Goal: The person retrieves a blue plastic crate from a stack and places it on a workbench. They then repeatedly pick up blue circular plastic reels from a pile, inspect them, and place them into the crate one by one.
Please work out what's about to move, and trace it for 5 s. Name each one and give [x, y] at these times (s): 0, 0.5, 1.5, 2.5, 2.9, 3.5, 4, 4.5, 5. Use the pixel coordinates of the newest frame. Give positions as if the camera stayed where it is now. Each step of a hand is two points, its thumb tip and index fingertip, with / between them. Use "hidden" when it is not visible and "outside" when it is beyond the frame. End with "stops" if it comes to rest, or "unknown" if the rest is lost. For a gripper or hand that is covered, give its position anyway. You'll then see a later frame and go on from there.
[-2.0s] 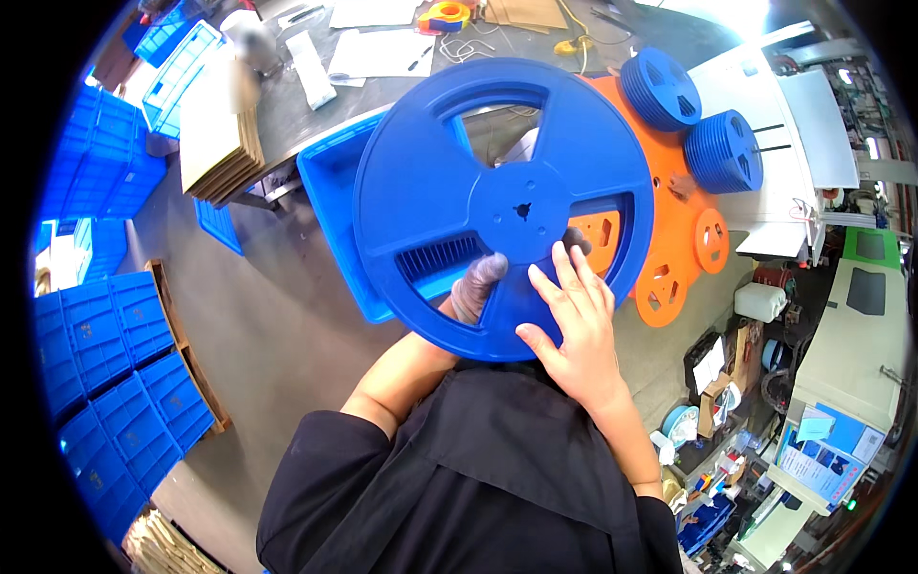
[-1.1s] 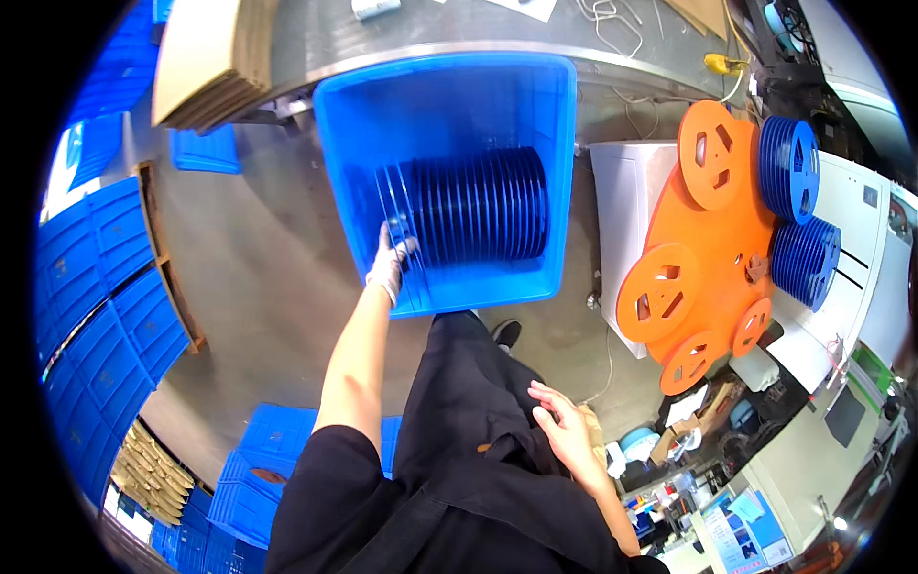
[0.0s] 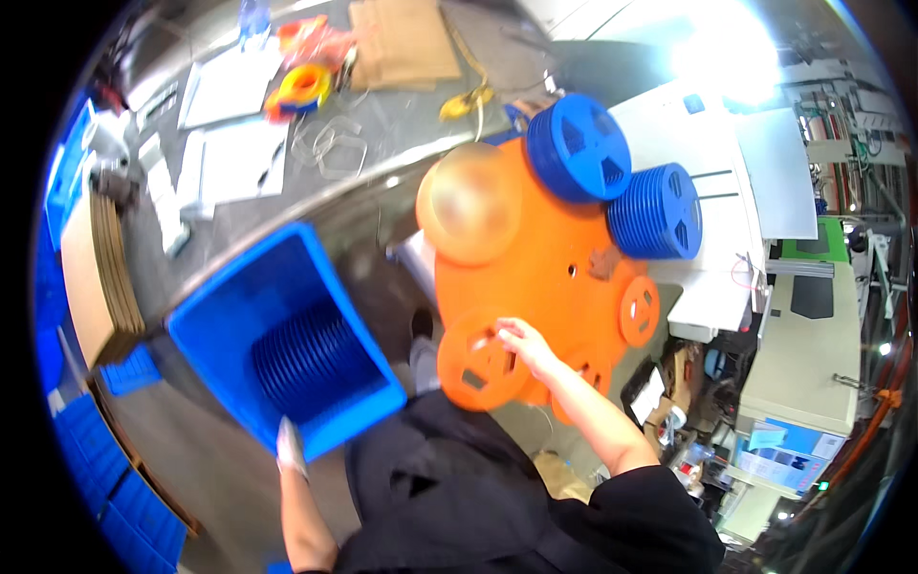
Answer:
stack of blue plastic reels: [579, 149] [584, 157] [584, 186] [488, 349] [483, 354] [478, 359] [480, 360] [496, 359] [470, 461]
left hand: [284, 421]/[294, 415] [371, 499]/[360, 493] [345, 465]/[338, 454] [292, 506]/[285, 494] [293, 496]/[293, 486] [325, 490]/[317, 478] [338, 487]/[334, 475] [330, 495]/[327, 483] [285, 470]/[280, 446]
right hand: [500, 331]/[497, 323] [533, 147]/[545, 150] [532, 228]/[535, 211] [443, 401]/[444, 390] [440, 411]/[439, 401] [429, 429]/[434, 403] [433, 429]/[436, 397] [445, 413]/[445, 399] [593, 512]/[568, 497]

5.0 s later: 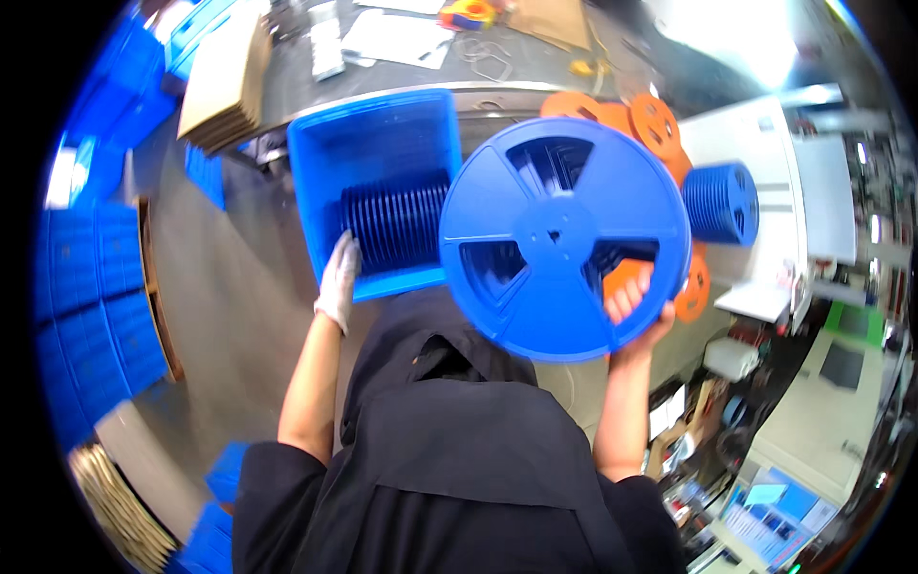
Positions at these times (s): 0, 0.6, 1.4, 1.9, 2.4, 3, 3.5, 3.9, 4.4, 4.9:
stack of blue plastic reels: [559, 238] [453, 269] [461, 215] [470, 261] [509, 247] [498, 251] [460, 261] [487, 264] [502, 248] [501, 242]
blue plastic reel: hidden hidden [414, 239] [279, 275] [257, 286] [315, 278] [392, 273] [292, 294] [288, 304] [284, 310]
left hand: [350, 250]/[351, 238] [413, 257]/[403, 221] [407, 273]/[384, 236] [260, 304]/[313, 271] [246, 326]/[295, 281] [345, 294]/[342, 268] [417, 305]/[421, 268] [281, 319]/[324, 279] [266, 322]/[304, 277] [276, 330]/[315, 292]
right hand: [668, 300]/[643, 286] [589, 315]/[564, 308] [460, 294]/[447, 271] [581, 282]/[556, 285] [635, 315]/[618, 310] [633, 311]/[607, 304] [457, 326]/[453, 300] [579, 253]/[547, 260] [636, 250]/[608, 254] [637, 282]/[600, 276]

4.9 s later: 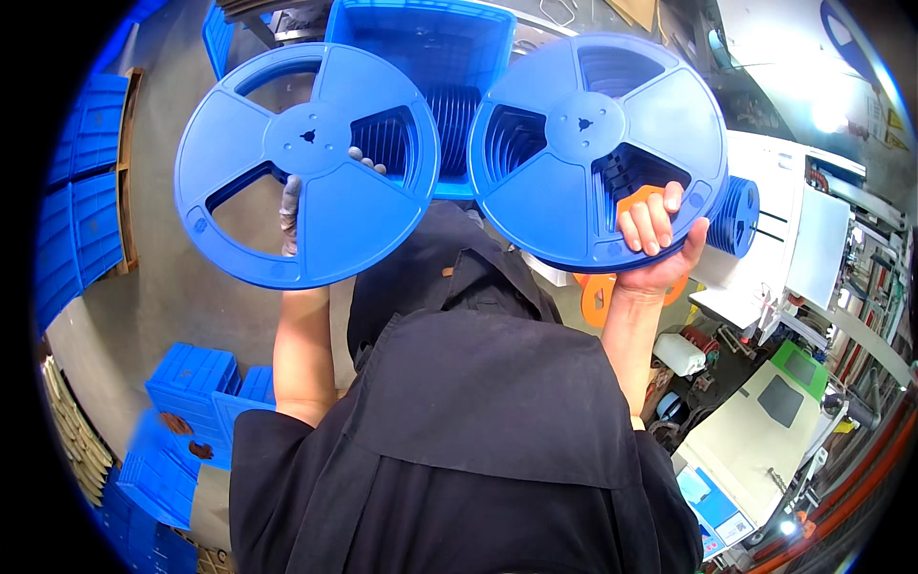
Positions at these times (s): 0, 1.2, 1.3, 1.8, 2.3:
stack of blue plastic reels: [594, 146] [558, 98] [542, 108] [529, 184] [510, 182]
blue plastic reel: [307, 155] [445, 126] [383, 133] [358, 130] [365, 135]
left hand: [290, 175]/[351, 144] [469, 180]/[458, 141] [428, 172]/[424, 143] [363, 144]/[341, 132] [356, 133]/[354, 145]
right hand: [712, 224]/[678, 209] [575, 216]/[549, 195] [618, 198]/[582, 182] [595, 212]/[572, 217] [570, 204]/[550, 211]

